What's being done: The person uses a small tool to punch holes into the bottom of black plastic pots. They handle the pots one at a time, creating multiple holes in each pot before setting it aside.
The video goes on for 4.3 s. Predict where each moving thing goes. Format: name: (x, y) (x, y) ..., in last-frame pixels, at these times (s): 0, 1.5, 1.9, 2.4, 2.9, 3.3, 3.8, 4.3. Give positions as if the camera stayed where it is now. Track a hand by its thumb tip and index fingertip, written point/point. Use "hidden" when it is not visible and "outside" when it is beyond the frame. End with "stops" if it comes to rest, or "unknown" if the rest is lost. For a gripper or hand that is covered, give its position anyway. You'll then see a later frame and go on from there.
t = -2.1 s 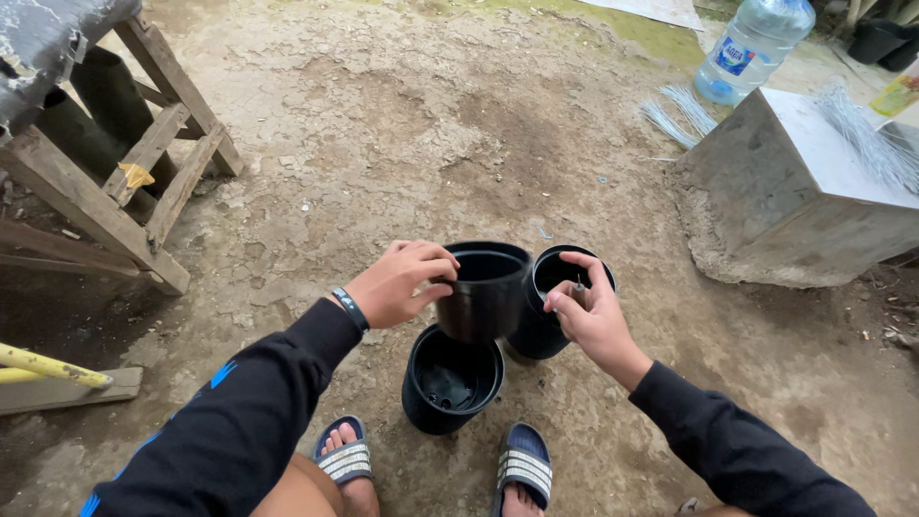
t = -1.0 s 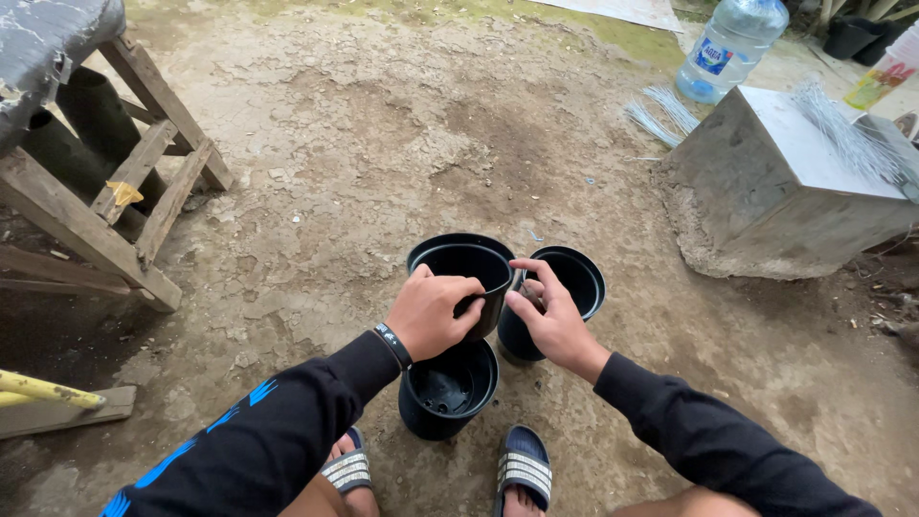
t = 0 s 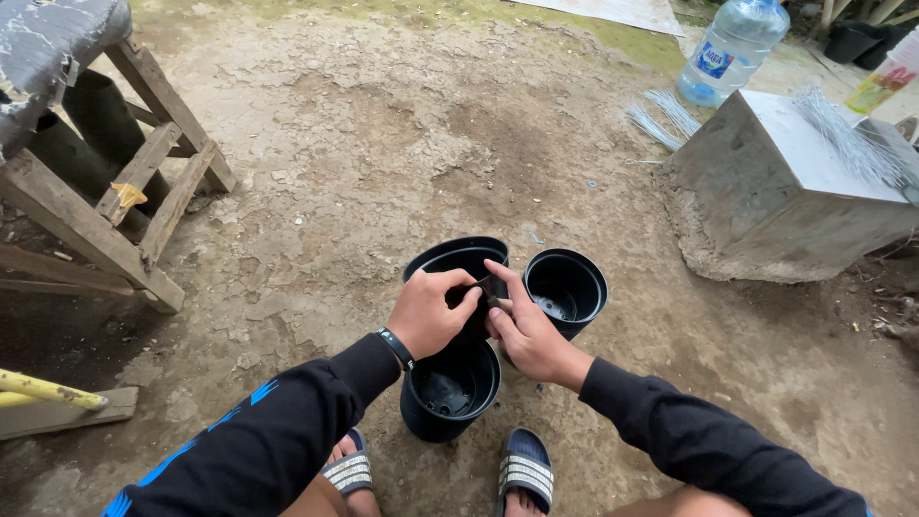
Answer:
black plastic pot: (457, 280) (447, 238) (455, 232) (458, 230) (442, 222) (441, 232) (412, 241) (464, 292)
small hole-punching tool: (501, 304) (490, 289) (494, 282) (495, 280) (495, 280) (490, 278) (494, 299) (509, 300)
left hand: (479, 291)/(475, 288) (481, 281)/(471, 283) (488, 278)/(478, 283) (486, 281)/(480, 283) (473, 268)/(462, 271) (477, 266)/(467, 268) (433, 241)/(426, 238) (477, 310)/(473, 303)
right hand: (494, 314)/(486, 261) (487, 292)/(486, 262) (490, 283)/(491, 263) (489, 283)/(490, 267) (484, 280)/(485, 288) (492, 279)/(490, 293) (494, 307)/(495, 309) (485, 306)/(487, 302)

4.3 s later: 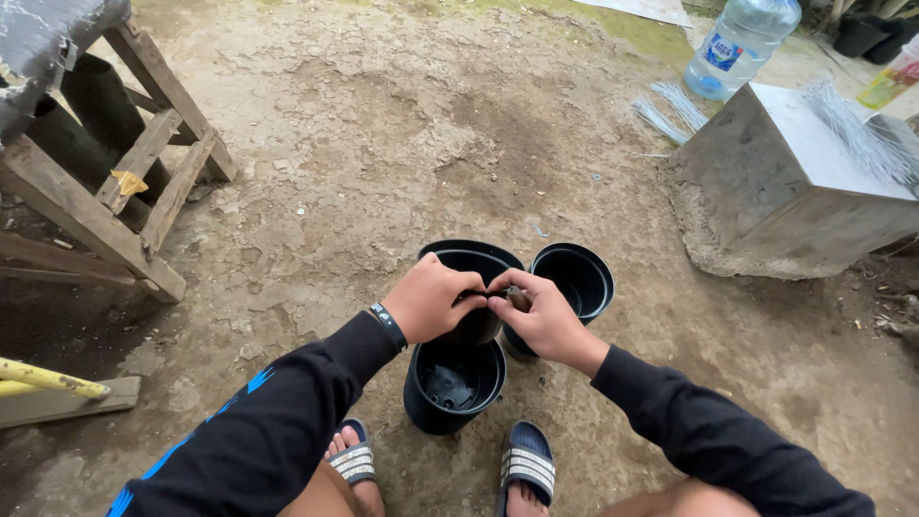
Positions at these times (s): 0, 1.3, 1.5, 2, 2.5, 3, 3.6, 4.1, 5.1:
black plastic pot: (470, 287) (490, 226) (491, 229) (494, 230) (492, 231) (476, 241) (476, 243) (476, 241) (480, 209)
small hole-punching tool: (515, 296) (540, 295) (540, 292) (545, 289) (544, 288) (527, 278) (511, 280) (511, 279) (505, 269)
left hand: (483, 305)/(479, 298) (505, 289)/(505, 283) (503, 288)/(503, 284) (489, 288)/(489, 283) (491, 288)/(488, 283) (490, 266)/(484, 263) (490, 266)/(485, 264) (490, 266)/(486, 265) (496, 259)/(494, 259)
right hand: (491, 301)/(493, 297) (516, 292)/(516, 278) (519, 285)/(518, 280) (522, 284)/(519, 278) (522, 284)/(517, 280) (522, 285)/(520, 245) (508, 286)/(515, 241) (506, 287)/(515, 241) (504, 270)/(509, 248)

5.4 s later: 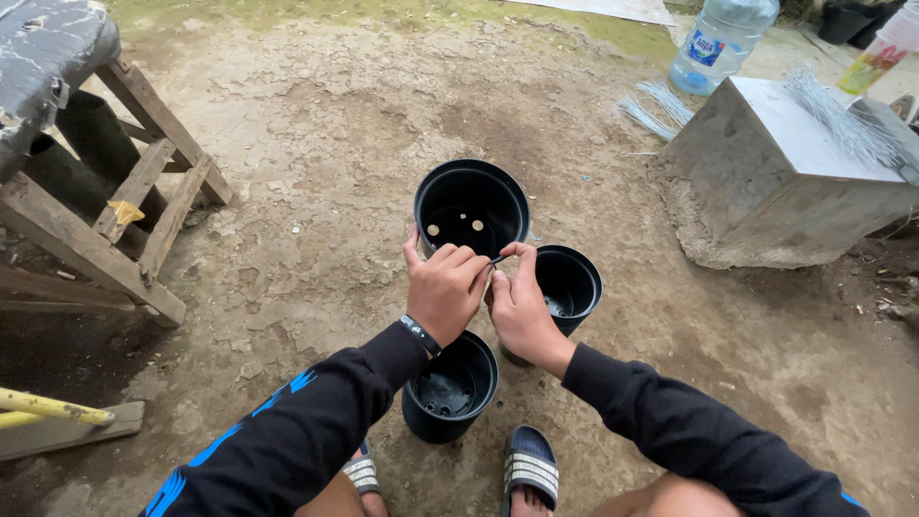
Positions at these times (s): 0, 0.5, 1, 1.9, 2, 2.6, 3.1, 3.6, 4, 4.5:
black plastic pot: (471, 214) (476, 211) (487, 204) (548, 214) (558, 223) (556, 289) stops
black plastic pot: (451, 381) (451, 381) (451, 381) (451, 381) (451, 381) (451, 381) (454, 380) (447, 385) (429, 353) (429, 338)
small hole-punching tool: (497, 274) (497, 270) (511, 270) (562, 303) (547, 342) hidden hidden hidden (497, 321) (496, 302)
left hand: (487, 265)/(486, 266) (490, 267)/(491, 263) (495, 261)/(493, 263) (554, 260)/(551, 264) (559, 264)/(554, 263) (508, 392)/(490, 368) (454, 437)/(450, 432) (453, 433)/(447, 434) (451, 352)/(450, 335) (440, 316)/(436, 304)
right hand: (494, 274)/(498, 254) (495, 268)/(500, 257) (504, 272)/(505, 274) (561, 301)/(560, 318) (548, 344)/(553, 355) (558, 452)/(565, 460) (545, 460)/(563, 471) (524, 450)/(544, 465) (483, 337)/(484, 315) (471, 306)/(480, 295)

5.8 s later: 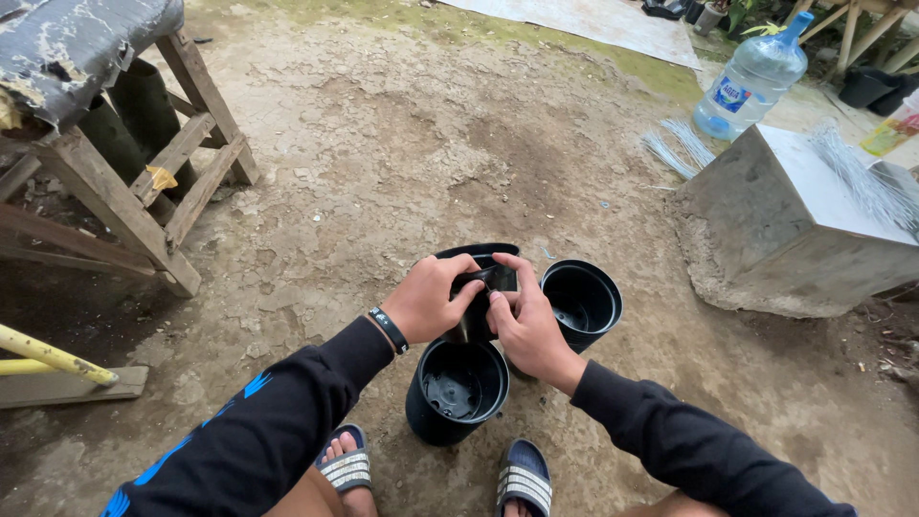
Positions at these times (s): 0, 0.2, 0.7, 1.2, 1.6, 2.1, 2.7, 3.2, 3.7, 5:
black plastic pot: (478, 292) (463, 262) (481, 224) (521, 211) (538, 203) (532, 200) (454, 205) (489, 281) (504, 320) (499, 315)
small hole-punching tool: (504, 297) (505, 295) (514, 285) (539, 279) (549, 277) (547, 279) (537, 292) (525, 297) (567, 315) (588, 324)
left hand: (481, 286)/(476, 279) (480, 286)/(476, 281) (494, 277)/(490, 273) (520, 274)/(517, 273) (532, 268)/(532, 265) (530, 273)/(526, 270) (475, 235)/(468, 230) (496, 306)/(492, 297) (447, 285)/(465, 278) (468, 320)/(474, 312)
right hand: (492, 297)/(493, 260) (492, 293)/(494, 265) (502, 282)/(510, 263) (529, 272)/(539, 257) (540, 266)/(550, 254) (539, 271)/(559, 249) (523, 293)/(531, 294) (503, 301)/(504, 296) (547, 324)/(545, 322) (570, 330)/(563, 300)

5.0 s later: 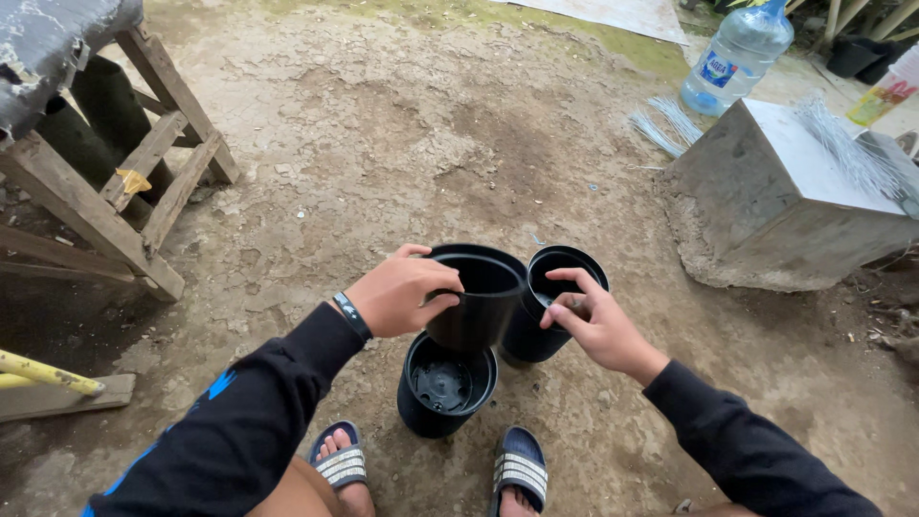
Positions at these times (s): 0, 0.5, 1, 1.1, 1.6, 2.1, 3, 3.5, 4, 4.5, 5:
black plastic pot: (472, 297) (472, 269) (479, 278) (472, 270) (469, 259) (465, 249) (466, 226) (473, 220) (480, 218) (472, 212) (469, 190)
small hole-punching tool: (572, 303) (536, 297) (538, 287) (530, 289) (515, 289) (510, 286) (505, 272) (512, 262) (513, 260) (524, 264) (509, 250)
left hand: (450, 304)/(455, 297) (507, 301)/(497, 300) (506, 288)/(498, 284) (500, 283)/(495, 280) (496, 276)/(492, 272) (493, 276)/(489, 269) (497, 271)/(489, 268) (505, 263)/(501, 260) (508, 264)/(503, 265) (506, 256)/(501, 257) (489, 248)/(490, 247)
right hand: (554, 310)/(547, 280) (515, 296)/(513, 283) (521, 295)/(518, 264) (526, 291)/(517, 254) (506, 291)/(506, 249) (500, 289)/(501, 247) (505, 275)/(504, 250) (511, 265)/(513, 244) (514, 265)/(517, 248) (507, 262)/(531, 236) (511, 258)/(500, 272)

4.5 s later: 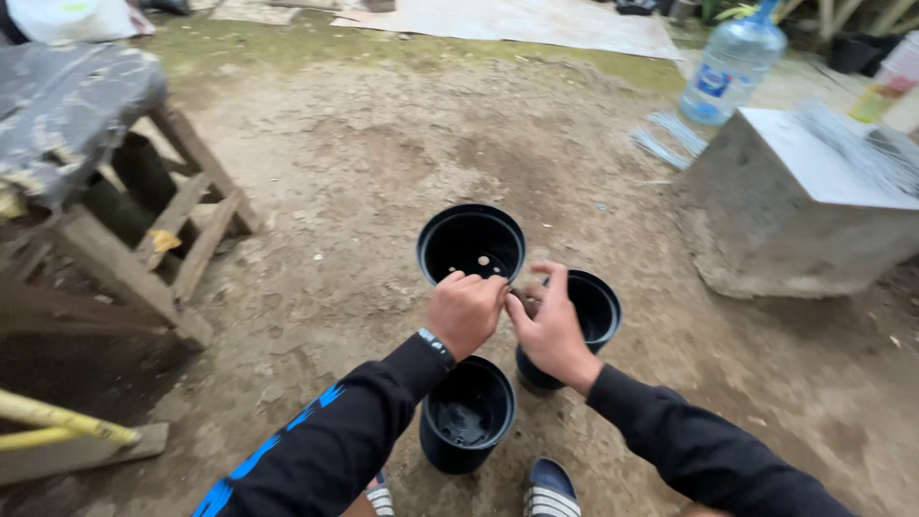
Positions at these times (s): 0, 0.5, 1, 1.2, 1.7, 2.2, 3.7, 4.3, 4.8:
black plastic pot: (471, 250) (466, 230) (474, 247) (482, 249) (485, 252) (484, 294) (484, 269) (514, 267) (516, 267)
small hole-punching tool: (526, 297) (510, 284) (517, 291) (525, 296) (521, 302) (553, 307) (558, 305) (581, 295) (581, 295)
left hand: (507, 291)/(502, 292) (490, 284)/(490, 283) (499, 287)/(495, 289) (507, 293)/(502, 295) (511, 294)/(502, 298) (493, 293)/(485, 287) (472, 325)/(485, 318) (509, 329)/(499, 306) (514, 331)/(483, 250)
right hand: (509, 296)/(530, 269) (512, 292)/(503, 306) (520, 300)/(514, 318) (526, 306)/(522, 322) (528, 306)/(521, 327) (542, 318)/(544, 315) (538, 302)/(553, 270) (560, 288)/(567, 263) (561, 287)/(567, 261)

